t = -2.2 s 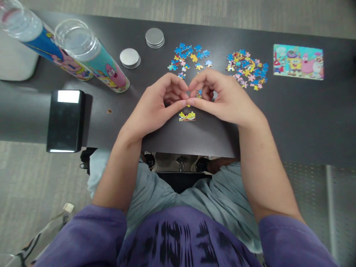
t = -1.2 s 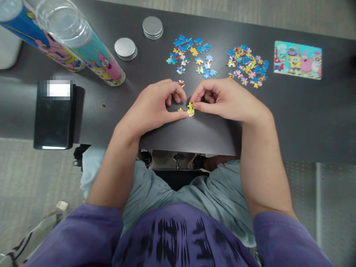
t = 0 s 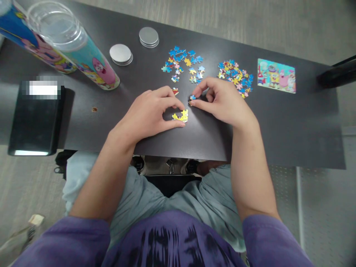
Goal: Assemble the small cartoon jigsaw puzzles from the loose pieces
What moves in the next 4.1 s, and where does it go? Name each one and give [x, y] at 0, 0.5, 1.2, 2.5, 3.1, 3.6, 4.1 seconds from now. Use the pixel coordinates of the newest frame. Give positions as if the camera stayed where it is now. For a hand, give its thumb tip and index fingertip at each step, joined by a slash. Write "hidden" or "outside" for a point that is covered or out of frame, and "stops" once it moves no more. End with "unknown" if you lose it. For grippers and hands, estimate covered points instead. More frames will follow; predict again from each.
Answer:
blue and yellow puzzle piece: [192, 99] [186, 106] [186, 108] [202, 98] stops
red puzzle piece: [175, 90] [175, 90] [175, 90] [165, 92] [163, 83] [163, 83] hidden
left hand: [181, 123]/[183, 113] [182, 123]/[178, 112] [182, 122]/[175, 113] [159, 91]/[166, 92] [158, 91]/[161, 78] [169, 65]/[172, 68] [174, 75]/[179, 73]
right hand: [190, 104]/[195, 99] [182, 108]/[189, 102] [180, 117]/[188, 110] [209, 92]/[211, 92] [202, 82]/[201, 80] [201, 78]/[201, 82] [204, 75]/[204, 81]

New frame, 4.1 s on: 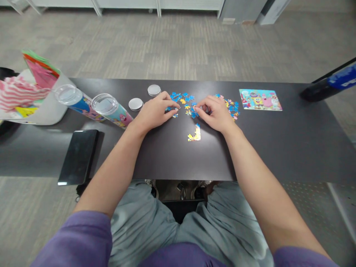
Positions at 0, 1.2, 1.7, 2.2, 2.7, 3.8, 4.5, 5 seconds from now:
red puzzle piece: hidden [169, 123] [177, 130] [180, 131] [179, 130] [174, 126] stops
blue and white puzzle piece: [175, 116] [175, 116] [175, 116] [175, 116] [175, 116] [175, 116] [178, 117] [182, 120]
left hand: [174, 111]/[178, 108] [170, 127]/[166, 123] [175, 132]/[176, 128] [179, 134]/[176, 131] [179, 129]/[180, 125] [167, 113]/[166, 112] [176, 120]/[178, 117] [181, 120]/[181, 118]

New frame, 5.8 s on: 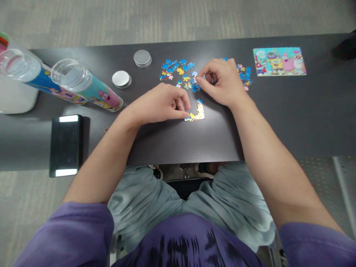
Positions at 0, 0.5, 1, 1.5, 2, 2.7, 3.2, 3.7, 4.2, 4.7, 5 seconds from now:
red puzzle piece: [172, 104] [172, 104] [172, 104] [172, 104] [172, 104] [172, 104] [173, 104] [170, 96] [171, 99] stops
left hand: [187, 116]/[186, 113] [186, 114]/[185, 114] [187, 124]/[184, 117] [188, 121]/[184, 115] [188, 116]/[184, 115] [178, 97]/[173, 96] [173, 109]/[171, 103] [168, 99]/[167, 96] [168, 97]/[167, 96] [167, 90]/[166, 92] [155, 70]/[164, 69]
right hand: [190, 78]/[200, 83] [190, 78]/[201, 83] [195, 80]/[200, 83] [193, 79]/[202, 83] [196, 81]/[201, 83] [192, 79]/[202, 84] [197, 71]/[203, 77] [203, 72]/[208, 77] [202, 74]/[206, 78] [200, 75]/[205, 79] [203, 76]/[206, 80]

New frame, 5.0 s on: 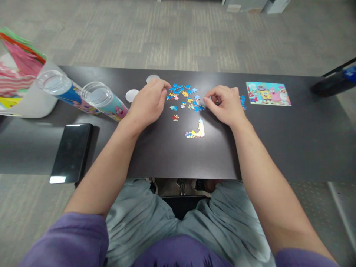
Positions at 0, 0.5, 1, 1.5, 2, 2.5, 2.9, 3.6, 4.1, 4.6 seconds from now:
pink puzzle piece: [176, 97] [176, 97] [176, 97] [179, 102] [179, 105] [179, 105] [184, 107] [185, 124] [176, 127] [176, 128]
left hand: [164, 92]/[171, 91] [167, 100]/[174, 96] [169, 100]/[176, 96] [179, 106]/[179, 101] [178, 106]/[179, 105] [178, 107]/[177, 105] [180, 108]/[183, 107] [187, 126]/[186, 120] [184, 121]/[185, 118] [182, 123]/[184, 116]
right hand: [204, 99]/[206, 102] [203, 99]/[206, 102] [203, 100]/[206, 102] [203, 100]/[205, 102] [201, 100]/[204, 103] [201, 100]/[204, 103] [201, 101]/[203, 103] [196, 99]/[204, 103] stops

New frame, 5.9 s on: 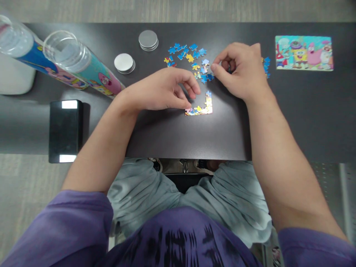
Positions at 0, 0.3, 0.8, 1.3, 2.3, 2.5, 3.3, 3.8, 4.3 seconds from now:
red puzzle piece: [178, 91] [178, 91] [178, 91] [178, 91] [178, 91] [178, 90] [180, 103] [184, 110] [183, 111]
left hand: [195, 111]/[196, 98] [195, 111]/[195, 98] [194, 112]/[195, 98] [191, 116]/[187, 106] [181, 86]/[179, 83] [181, 91]/[176, 87] [181, 111]/[177, 105] [182, 116]/[180, 110] [191, 118]/[181, 112]

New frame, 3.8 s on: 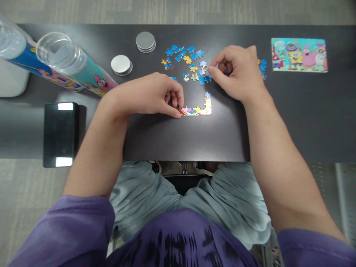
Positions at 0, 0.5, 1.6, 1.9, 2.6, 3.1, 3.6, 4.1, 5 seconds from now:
white, blue and yellow puzzle piece: [186, 77] [186, 77] [186, 77] [187, 80] [195, 96] [184, 84] [180, 80] stops
blue puzzle piece: hidden hidden hidden hidden hidden hidden [205, 79] [210, 71] [213, 69]
left hand: [180, 118]/[178, 111] [189, 119]/[179, 114] [170, 83]/[171, 76] [182, 85]/[186, 79] [188, 90]/[190, 86] [182, 82]/[180, 79] [165, 69]/[167, 65] [164, 71]/[167, 64] [161, 75]/[169, 67]
right hand: [210, 72]/[213, 72] [210, 72]/[213, 73] [206, 69]/[209, 74] [206, 72]/[207, 74] [206, 72]/[207, 75] [210, 70]/[206, 71] [209, 73]/[203, 77] [213, 70]/[209, 70] [216, 72]/[215, 70]

